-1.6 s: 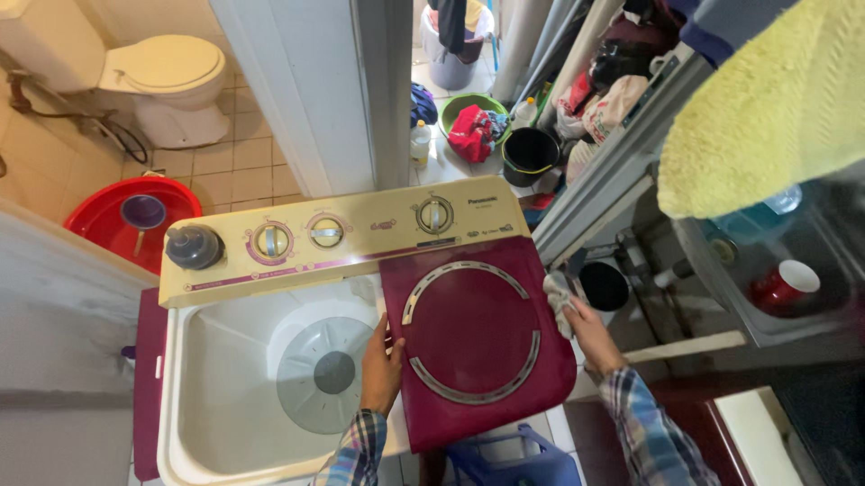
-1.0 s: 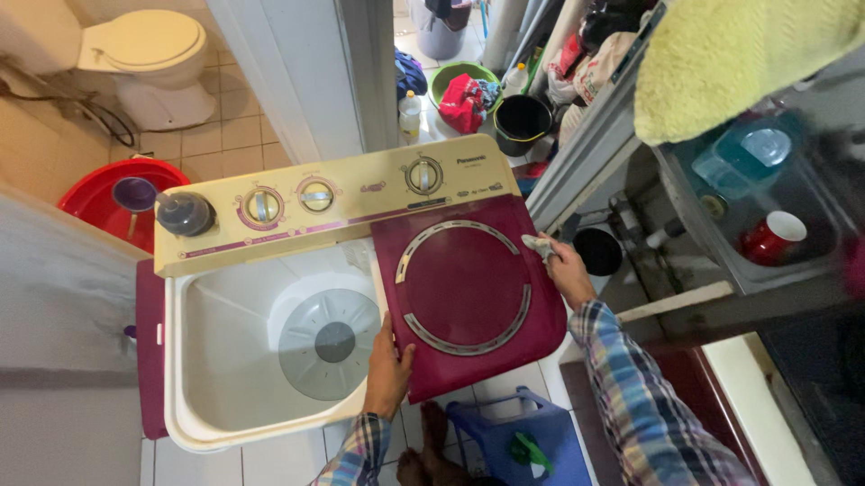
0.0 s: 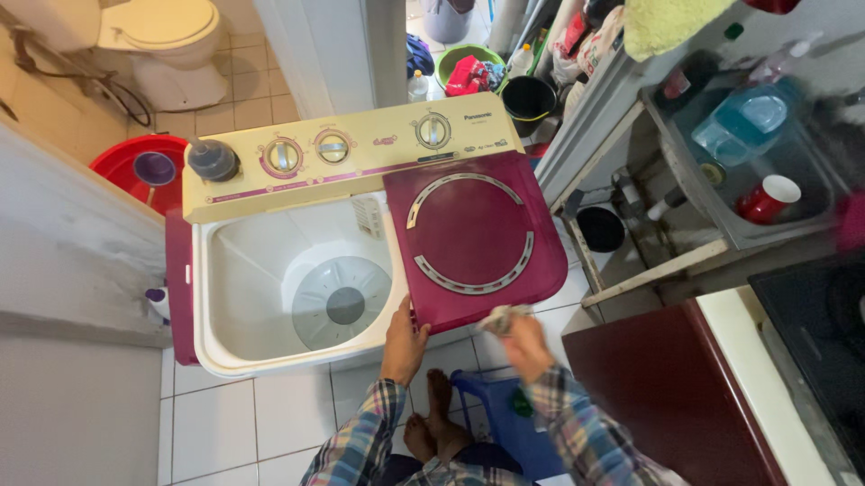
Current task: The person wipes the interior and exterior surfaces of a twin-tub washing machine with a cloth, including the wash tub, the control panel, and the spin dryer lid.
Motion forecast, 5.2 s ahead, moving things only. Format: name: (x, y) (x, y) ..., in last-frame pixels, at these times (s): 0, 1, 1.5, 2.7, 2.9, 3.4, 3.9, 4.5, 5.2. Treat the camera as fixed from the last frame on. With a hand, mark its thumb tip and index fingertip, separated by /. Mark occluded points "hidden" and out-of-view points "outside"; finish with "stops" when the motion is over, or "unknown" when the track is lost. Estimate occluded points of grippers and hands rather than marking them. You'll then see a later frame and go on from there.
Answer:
small white cloth: (501, 319) (511, 285) (432, 300) (408, 262) (399, 200) (500, 177) (520, 262) (469, 187) (525, 289)
left hand: (429, 324)/(408, 290) (427, 329)/(413, 294) (423, 333)/(414, 300) (418, 314)/(419, 313) (418, 312)/(418, 313) (415, 314)/(414, 305) (416, 313)/(410, 301) (422, 319)/(411, 297) (419, 320)/(413, 311)
right hand: (509, 308)/(505, 306) (503, 307)/(513, 285) (442, 325)/(426, 305) (421, 275)/(400, 265) (411, 216)/(393, 207) (513, 188)/(501, 174) (520, 286)/(514, 262) (472, 195)/(463, 182) (529, 309)/(522, 294)

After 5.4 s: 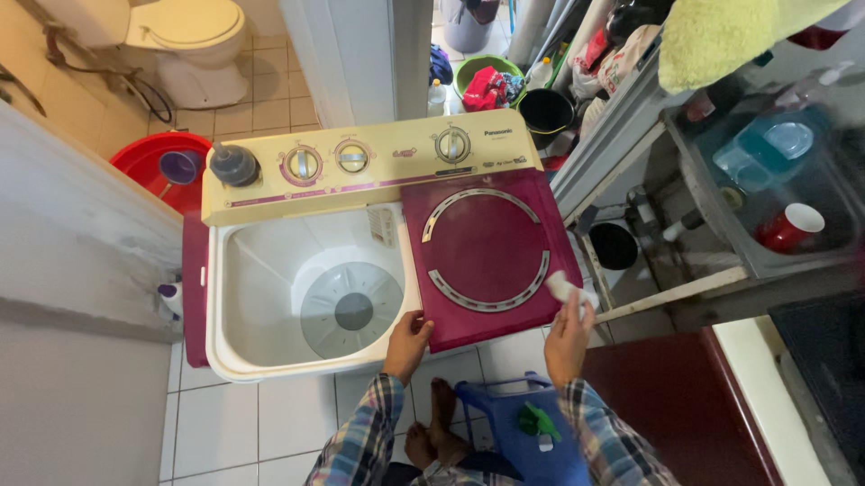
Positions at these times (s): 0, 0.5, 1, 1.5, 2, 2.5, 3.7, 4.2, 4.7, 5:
small white cloth: (568, 290) (506, 330) (563, 311) (576, 258) (549, 204) (512, 215) (487, 178) (524, 232) (618, 203) (640, 163)
maroon spin dryer lid: (488, 255) (487, 255) (486, 255) (488, 263) (487, 271) (492, 272) (489, 268) (493, 263) (506, 226) (512, 184)
left hand: (431, 324)/(424, 314) (430, 323)/(423, 314) (429, 325)/(423, 313) (433, 329)/(426, 322) (435, 325)/(428, 329) (435, 326)/(426, 332) (437, 287)/(420, 278) (436, 269)/(419, 270) (399, 210)/(409, 206) (390, 192)/(400, 178)
right hand: (562, 313)/(575, 292) (487, 335)/(509, 318) (561, 316)/(572, 302) (584, 266)/(575, 255) (545, 218)/(546, 197) (512, 240)/(501, 223) (494, 199)/(485, 185) (544, 247)/(537, 236) (641, 214)/(634, 193) (664, 165)/(670, 145)

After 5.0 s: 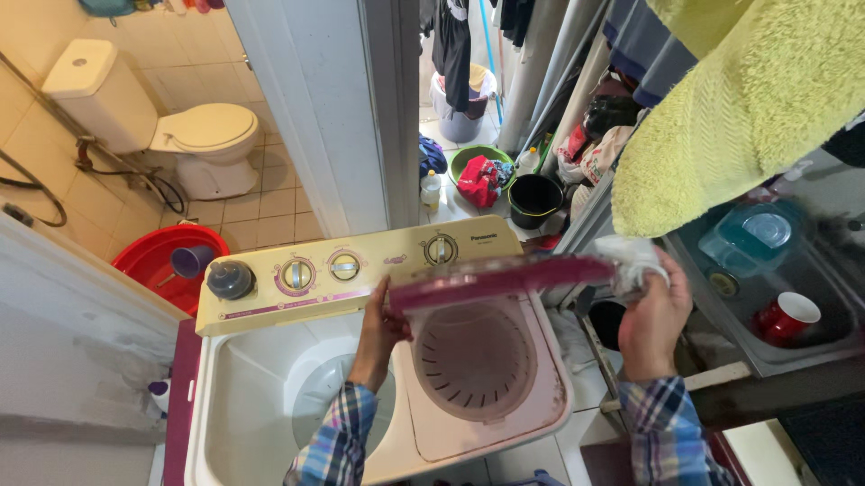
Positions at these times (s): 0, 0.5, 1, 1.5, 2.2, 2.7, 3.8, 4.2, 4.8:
small white cloth: (627, 262) (560, 279) (542, 230) (448, 249) (530, 196) (409, 211) (477, 210) (528, 200) (571, 195)
maroon spin dryer lid: (500, 281) (484, 230) (485, 237) (496, 242) (486, 241) (487, 240) (480, 242) stops
left hand: (377, 295)/(389, 276) (394, 246)/(383, 226) (397, 246)/(374, 214) (398, 225)/(397, 219) (392, 221)/(393, 219) (393, 227)/(392, 216) (393, 231)/(392, 224) stops
right hand: (651, 266)/(655, 245) (585, 276)/(580, 262) (550, 225)/(557, 215) (449, 247)/(456, 228) (517, 219)/(510, 194) (416, 242)/(405, 209) (485, 236)/(470, 201) (518, 228)/(521, 191) (569, 214)/(569, 185)

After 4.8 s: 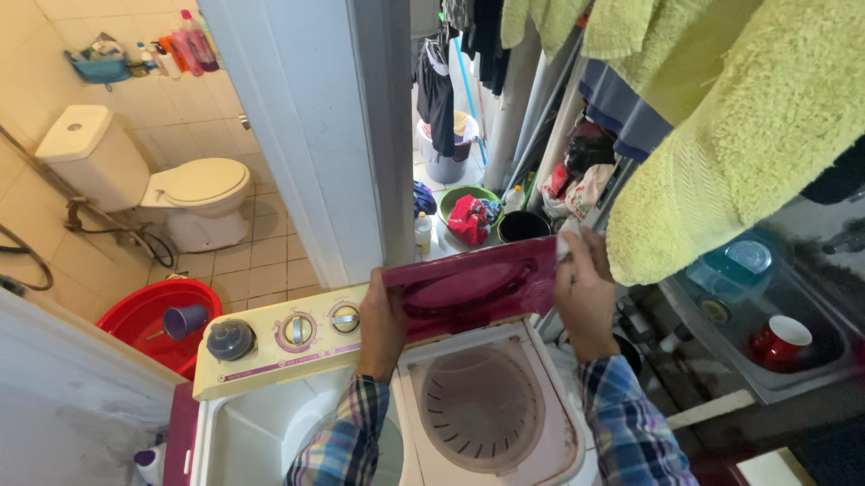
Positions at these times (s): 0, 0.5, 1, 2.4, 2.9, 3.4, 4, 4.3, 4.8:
small white cloth: (568, 240) (576, 277) (545, 318) (502, 291) (447, 280) (411, 294) (402, 305) (411, 307) (413, 323)
left hand: (397, 279)/(396, 276) (392, 273)/(393, 276) (394, 274)/(393, 274) (406, 273)/(395, 269) (383, 268)/(404, 264) (386, 263)/(410, 266) stops
right hand: (568, 258)/(565, 232) (583, 269)/(576, 255) (555, 308)/(544, 307) (518, 289)/(520, 282) (445, 268)/(460, 260) (404, 287)/(406, 268) (405, 290)/(404, 272) (405, 309)/(406, 293) (409, 315)/(410, 305)

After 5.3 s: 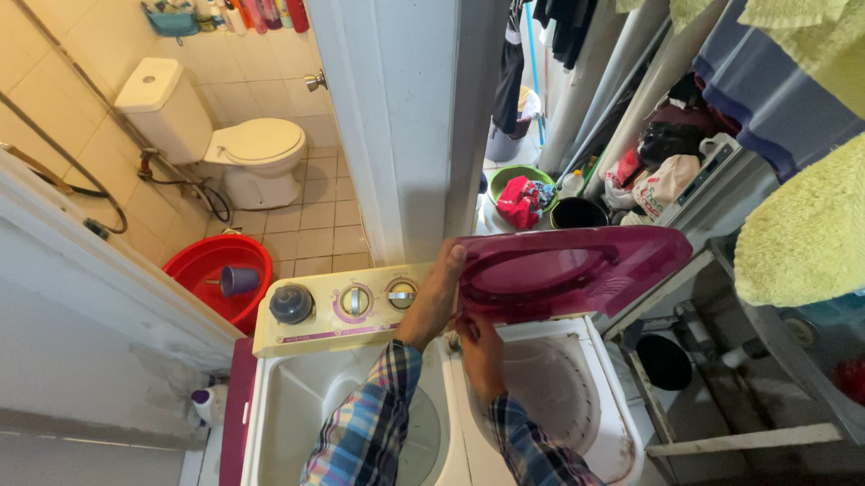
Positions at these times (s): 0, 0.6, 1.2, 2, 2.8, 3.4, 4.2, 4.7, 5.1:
small white cloth: (461, 328) (471, 320) (476, 324) (532, 320) (521, 336) (493, 326) (556, 291) (512, 294) (567, 286)
maroon spin dryer lid: (568, 274) (569, 276) (572, 280) (557, 278) (563, 291) stops
left hand: (455, 248)/(478, 248) (456, 251)/(477, 249) (459, 255)/(477, 252) (449, 268)/(464, 254) (467, 291)/(436, 259) (473, 333)/(455, 294) (471, 346)/(452, 297) (470, 343)/(453, 295) (468, 338)/(453, 294)
right hand: (460, 326)/(460, 316) (477, 337)/(469, 324) (488, 340)/(482, 322) (544, 324)/(543, 308) (534, 324)/(538, 325) (509, 313)/(502, 309) (566, 297)/(580, 274) (521, 304)/(520, 279) (579, 279)/(583, 264)

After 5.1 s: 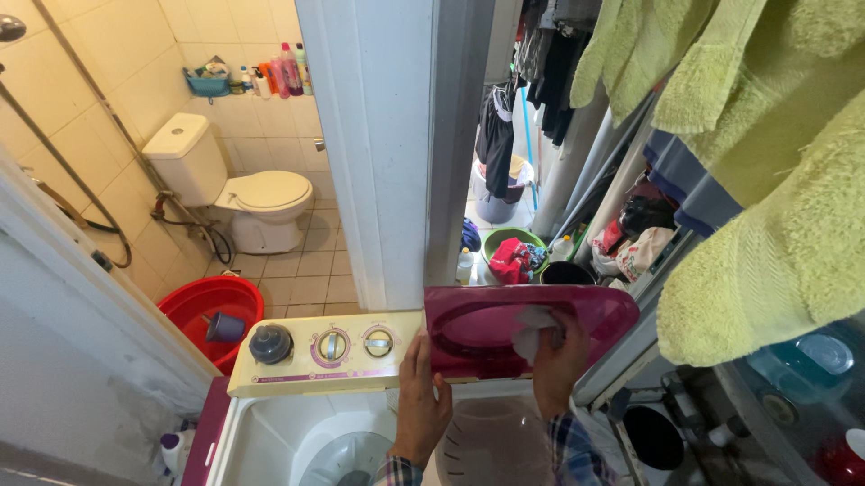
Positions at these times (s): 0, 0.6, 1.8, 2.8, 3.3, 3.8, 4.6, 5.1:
small white cloth: (535, 332) (506, 330) (533, 332) (521, 339) (456, 337) (492, 336) (583, 315) (551, 354)
right hand: (547, 326)/(551, 312) (516, 328)/(523, 310) (539, 330)/(546, 320) (535, 333)/(543, 324) (466, 341)/(470, 318) (489, 351)/(488, 334) (574, 337)/(589, 298) (551, 376)/(561, 345)

